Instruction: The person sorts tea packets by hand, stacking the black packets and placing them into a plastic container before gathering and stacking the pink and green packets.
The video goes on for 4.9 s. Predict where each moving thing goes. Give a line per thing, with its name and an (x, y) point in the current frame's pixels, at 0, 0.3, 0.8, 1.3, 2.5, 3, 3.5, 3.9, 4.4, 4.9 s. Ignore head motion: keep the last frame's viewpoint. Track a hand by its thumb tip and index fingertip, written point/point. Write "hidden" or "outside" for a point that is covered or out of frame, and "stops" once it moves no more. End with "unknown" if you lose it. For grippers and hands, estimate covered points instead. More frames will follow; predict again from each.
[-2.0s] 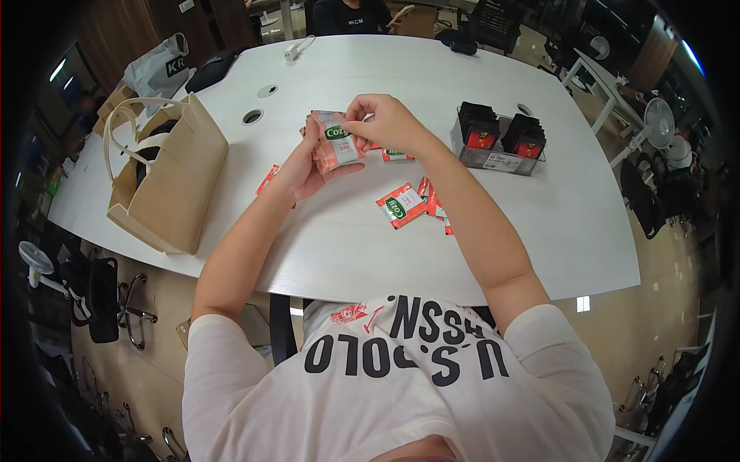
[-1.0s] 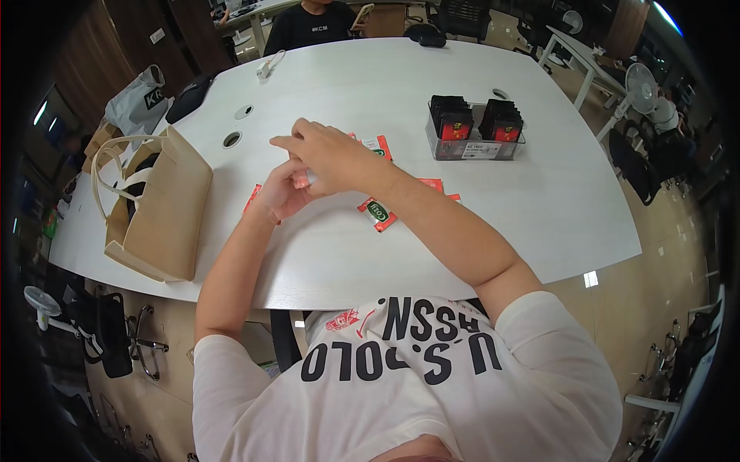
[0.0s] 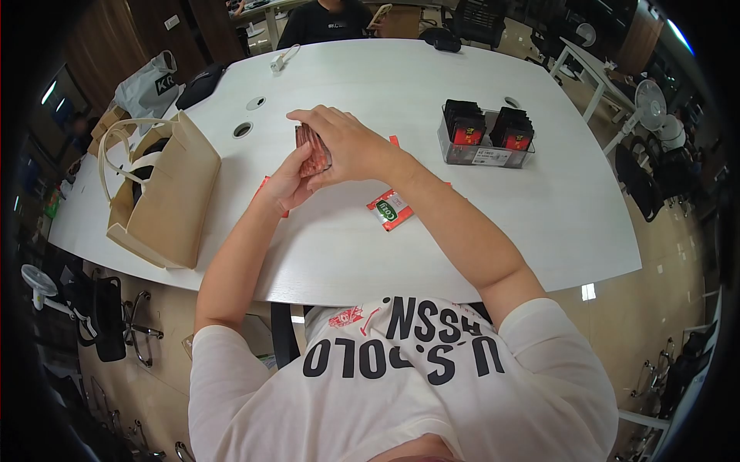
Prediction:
stack of pink and green tea packets: (312, 150) (314, 150) (311, 148) (308, 151) (322, 154) (323, 154) (324, 154) (325, 156) (324, 156) (338, 181)
left hand: (305, 139)/(331, 138) (309, 142)/(328, 144) (309, 136)/(327, 141) (312, 150)/(322, 141) (326, 148)/(337, 141) (330, 149)/(339, 141) (331, 150)/(340, 141) (330, 151)/(339, 143) (330, 151)/(339, 142) (335, 192)/(366, 166)
right hand: (312, 187)/(291, 119) (313, 185)/(289, 120) (312, 173)/(288, 119) (288, 212)/(260, 96) outside outside outside unknown

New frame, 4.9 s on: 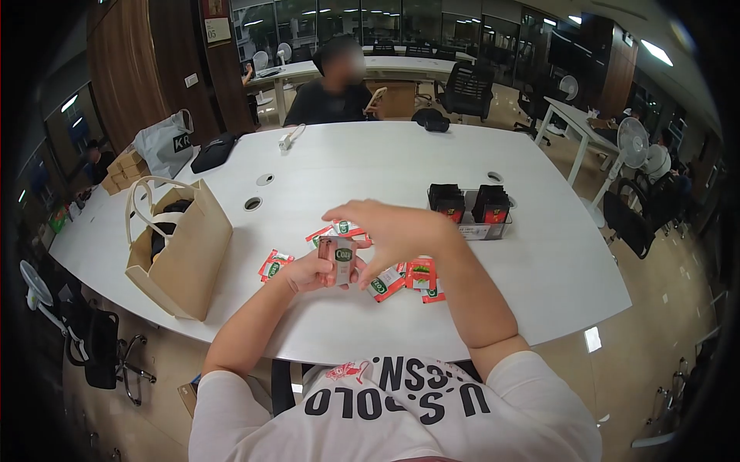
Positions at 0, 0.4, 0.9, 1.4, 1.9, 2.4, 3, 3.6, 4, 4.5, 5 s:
stack of pink and green tea packets: (336, 259) (333, 260) (475, 178) (483, 176) (481, 186) (476, 197) (469, 201) (462, 205) hidden hidden hidden
left hand: (333, 268)/(360, 247) (332, 271)/(351, 254) (353, 245)/(366, 236) (467, 226)/(462, 171) (466, 228)/(459, 187) (461, 208)/(459, 184) (461, 214)/(454, 180) (459, 217)/(452, 186) stops
right hand: (362, 284)/(330, 220) (344, 287)/(332, 260) (472, 199)/(475, 171) (480, 193)/(484, 171) (476, 202)/(477, 184) (479, 210)/(476, 192) (465, 215)/(465, 200) (471, 217)/(465, 201) (470, 215)/(467, 201) (467, 209)/(461, 184) (467, 213)/(461, 189)

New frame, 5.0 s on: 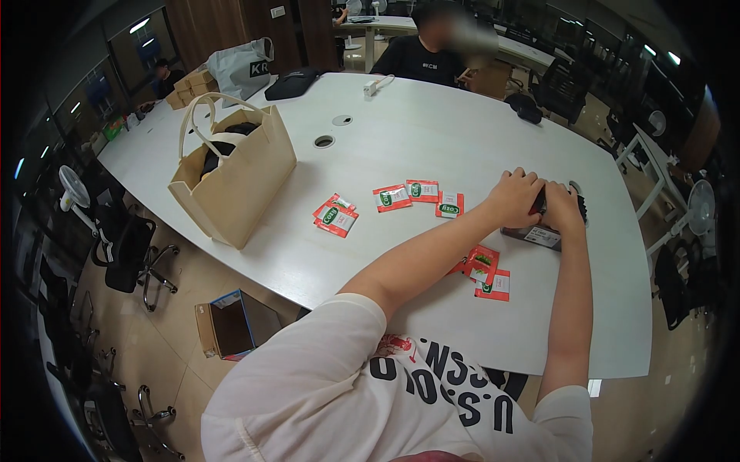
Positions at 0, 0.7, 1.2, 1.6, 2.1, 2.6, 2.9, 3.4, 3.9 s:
pink and green tea packet: (467, 268) (467, 268) (467, 268) (467, 268) (440, 242) (444, 221) (440, 214) (442, 218) hidden
pink and green tea packet: (482, 263) (482, 263) (482, 263) (482, 263) (485, 251) (483, 222) (477, 218) (471, 206) (446, 214)
pink and green tea packet: (469, 251) (469, 251) (469, 251) (469, 251) (469, 251) (463, 214) (452, 209) (441, 211) hidden
left hand: (535, 217)/(539, 184) (536, 217)/(544, 184) (547, 199)/(542, 156) (429, 246)/(429, 222) (421, 245)/(422, 236) (428, 221)/(429, 219) (433, 211)/(433, 210) (427, 211)/(428, 209) (426, 203)/(442, 210)
right hand: (543, 217)/(544, 189) (544, 213)/(543, 188) (551, 218)/(554, 182) (525, 244)/(529, 219) (484, 270)/(487, 243) (482, 222)/(480, 219) (470, 214)/(470, 215) (473, 210)/(464, 193) (454, 232)/(446, 201)

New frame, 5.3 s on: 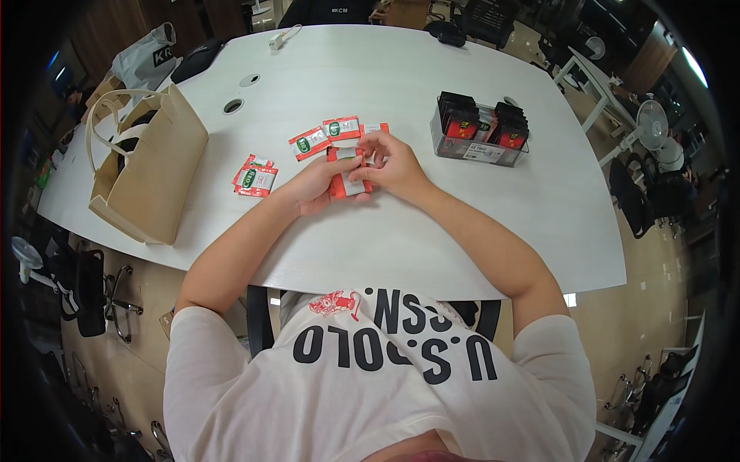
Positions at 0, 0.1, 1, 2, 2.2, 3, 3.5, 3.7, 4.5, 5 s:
pink and green tea packet: (375, 133) (374, 139) (280, 111) hidden hidden hidden hidden hidden hidden hidden
pink and green tea packet: (341, 128) (341, 128) (341, 128) (315, 160) (311, 160) (308, 123) (329, 107) (324, 104) hidden hidden
pink and green tea packet: (309, 143) (309, 143) (309, 143) (309, 143) (309, 143) (309, 143) (309, 143) (309, 143) (309, 143) (287, 163)
pink and green tea packet: (257, 180) (257, 180) (257, 180) (260, 179) (256, 177) (281, 161) hidden hidden hidden hidden
pink and green tea packet: (256, 164) (256, 164) hidden (272, 168) (274, 170) hidden hidden hidden hidden hidden
left hand: (355, 150)/(369, 156) (350, 150)/(365, 153) (284, 98)/(277, 91) (263, 166)/(270, 147) (257, 163)/(265, 146) (282, 130)/(287, 109) (289, 113)/(285, 97) (294, 108)/(308, 116) (253, 105)/(264, 96) (246, 107)/(253, 100)
right hand: (355, 166)/(361, 151) (364, 154)/(371, 134) (314, 103)/(315, 109) (329, 160)/(319, 159) (319, 168)/(314, 162) (305, 133)/(308, 124) (318, 106)/(315, 106) (315, 108)/(320, 105) (300, 159)/(296, 128) (296, 179)/(284, 162)

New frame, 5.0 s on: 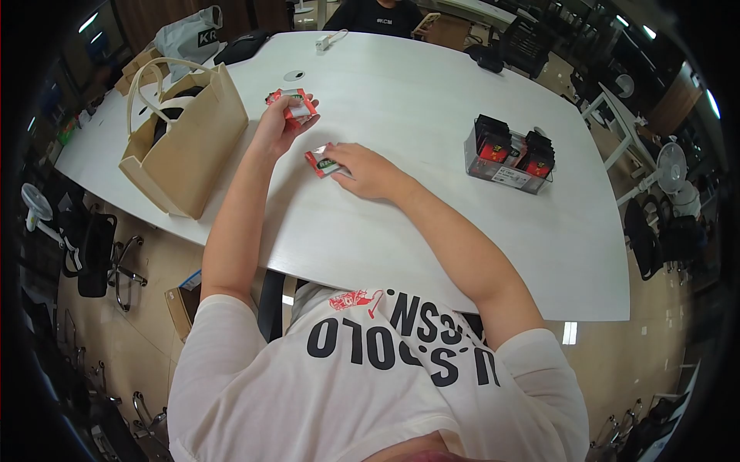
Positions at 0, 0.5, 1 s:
pink and green tea packet: (325, 161) (341, 148) (365, 136)
left hand: (296, 100)/(301, 94) (308, 108)/(309, 95) (366, 132)/(371, 131)
right hand: (334, 176)/(325, 158) (348, 138)/(353, 142) (362, 114)/(360, 127)

